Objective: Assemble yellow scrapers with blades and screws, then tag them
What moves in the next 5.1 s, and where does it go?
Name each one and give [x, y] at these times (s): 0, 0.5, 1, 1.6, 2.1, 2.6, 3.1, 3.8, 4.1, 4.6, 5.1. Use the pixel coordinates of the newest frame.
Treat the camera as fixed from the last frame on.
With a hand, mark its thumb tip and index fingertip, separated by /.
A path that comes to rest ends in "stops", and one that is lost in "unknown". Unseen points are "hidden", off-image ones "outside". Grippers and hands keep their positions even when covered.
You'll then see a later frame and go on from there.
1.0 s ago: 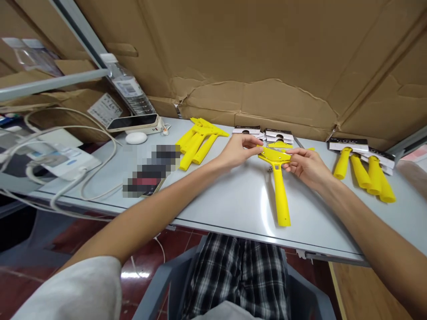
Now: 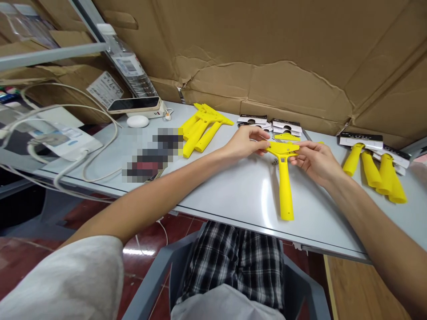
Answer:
yellow scraper with blade: [284, 178] [284, 178] [282, 178] [279, 173] [258, 170] [256, 170] [255, 168] [250, 159] stops
yellow blade cover plate: [283, 148] [282, 149] [280, 151] [278, 147] [271, 147] [272, 147] [273, 146] [266, 137] stops
left hand: [271, 144]/[269, 141] [272, 147]/[273, 145] [270, 149]/[271, 142] [282, 150]/[283, 156] [274, 154]/[275, 152] [274, 152]/[275, 155] [272, 151]/[274, 152] [266, 142]/[265, 142] [267, 142]/[267, 143] stops
right hand: [294, 150]/[293, 145] [293, 150]/[289, 143] [292, 148]/[288, 145] [292, 149]/[291, 143] [284, 154]/[284, 149] [283, 155]/[282, 149] [291, 146]/[289, 147] [300, 156]/[293, 154] [292, 160]/[287, 159] [292, 159]/[286, 159] [290, 168]/[284, 168]

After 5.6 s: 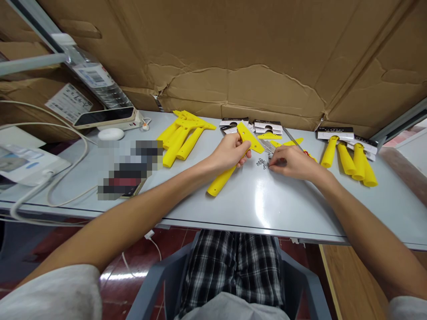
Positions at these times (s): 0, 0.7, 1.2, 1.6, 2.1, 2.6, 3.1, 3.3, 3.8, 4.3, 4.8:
yellow scraper with blade: [233, 162] [234, 165] [240, 172] [240, 172] [240, 173] [240, 173] [240, 174] [238, 168] stops
yellow blade cover plate: [250, 139] [255, 145] [262, 157] [262, 156] [262, 156] [262, 157] [262, 158] [258, 149] stops
small metal nut: [269, 164] [271, 153] [262, 151] [261, 152] [261, 153] [262, 153] hidden hidden hidden hidden hidden
left hand: [250, 145]/[249, 149] [253, 151]/[253, 157] [259, 163]/[257, 167] [258, 162]/[254, 167] [258, 162]/[254, 167] [259, 163]/[255, 167] [260, 164]/[255, 169] [258, 155]/[258, 159] [259, 153]/[260, 157] [258, 153]/[258, 157] [255, 159]/[255, 129]
right hand: [272, 168]/[270, 168] [273, 155]/[272, 156] [263, 152]/[261, 151] [263, 153]/[261, 153] [263, 154]/[262, 154] [260, 154]/[266, 149] [262, 151]/[269, 147] [263, 147]/[265, 151] [260, 156]/[263, 163] stops

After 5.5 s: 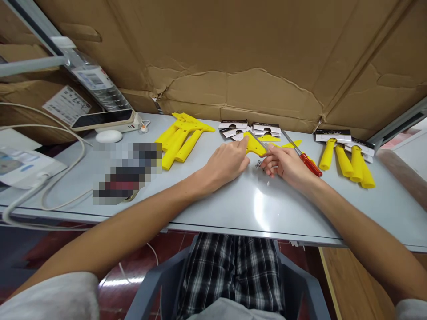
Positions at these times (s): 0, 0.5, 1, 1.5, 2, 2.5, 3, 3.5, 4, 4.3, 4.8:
yellow scraper with blade: [237, 162] [237, 163] [239, 162] [238, 160] [238, 160] [238, 160] [239, 168] stops
small metal screw: hidden hidden hidden hidden [269, 160] [278, 141] [265, 152] [265, 152] stops
left hand: [243, 156]/[247, 141] [253, 157]/[248, 153] [251, 158]/[246, 154] [250, 156]/[245, 151] [251, 156]/[246, 150] [251, 156]/[246, 152] [257, 162]/[250, 160] [257, 163]/[249, 162] [257, 163]/[248, 162] [257, 164]/[249, 163] [258, 166]/[251, 167]
right hand: [264, 144]/[261, 159] [267, 147]/[268, 145] [273, 141]/[271, 144] [277, 157]/[270, 155] [275, 162]/[269, 162] [279, 144]/[277, 145] [267, 152]/[266, 152] [266, 153]/[265, 153] [266, 154]/[266, 153] [267, 155]/[268, 151] [266, 156]/[273, 149]

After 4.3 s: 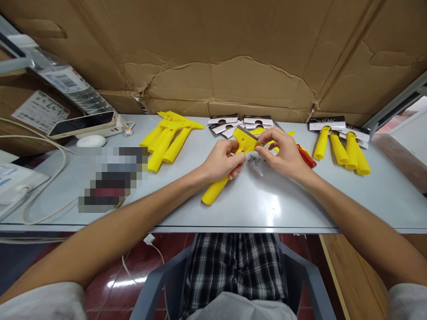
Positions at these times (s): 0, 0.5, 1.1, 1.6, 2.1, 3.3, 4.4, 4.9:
yellow scraper with blade: [229, 166] [229, 167] [231, 165] [226, 158] [225, 156] stops
red-handled screwdriver: [298, 148] [298, 148] [298, 148] [298, 148] [313, 115] [295, 108] [308, 113] [306, 114]
small metal screw: [255, 148] [255, 149] [256, 146] [247, 136] [245, 134] [240, 132] stops
left hand: [247, 159]/[238, 158] [248, 161]/[241, 163] [246, 158]/[240, 158] [238, 149]/[232, 145] [237, 148]/[232, 145] [234, 142]/[228, 140] stops
right hand: [257, 149]/[258, 145] [255, 150]/[263, 142] [261, 138]/[267, 136] [286, 146]/[297, 139] [306, 120]/[311, 108] [307, 106]/[324, 95] [337, 94]/[347, 93] [335, 94]/[345, 93]

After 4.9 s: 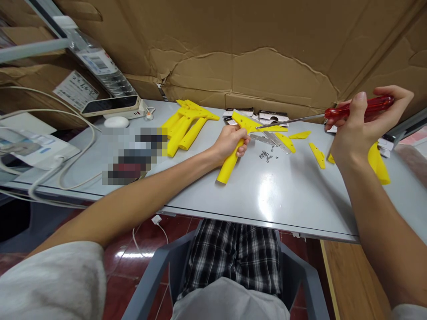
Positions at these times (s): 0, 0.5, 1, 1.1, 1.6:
red-handled screwdriver: [328, 114] [322, 118] [320, 117] [319, 117] [317, 126]
right hand: [365, 95]/[376, 94] [361, 100]/[369, 100] [387, 94]/[367, 85] [373, 98]/[361, 92] [361, 114]/[350, 117]

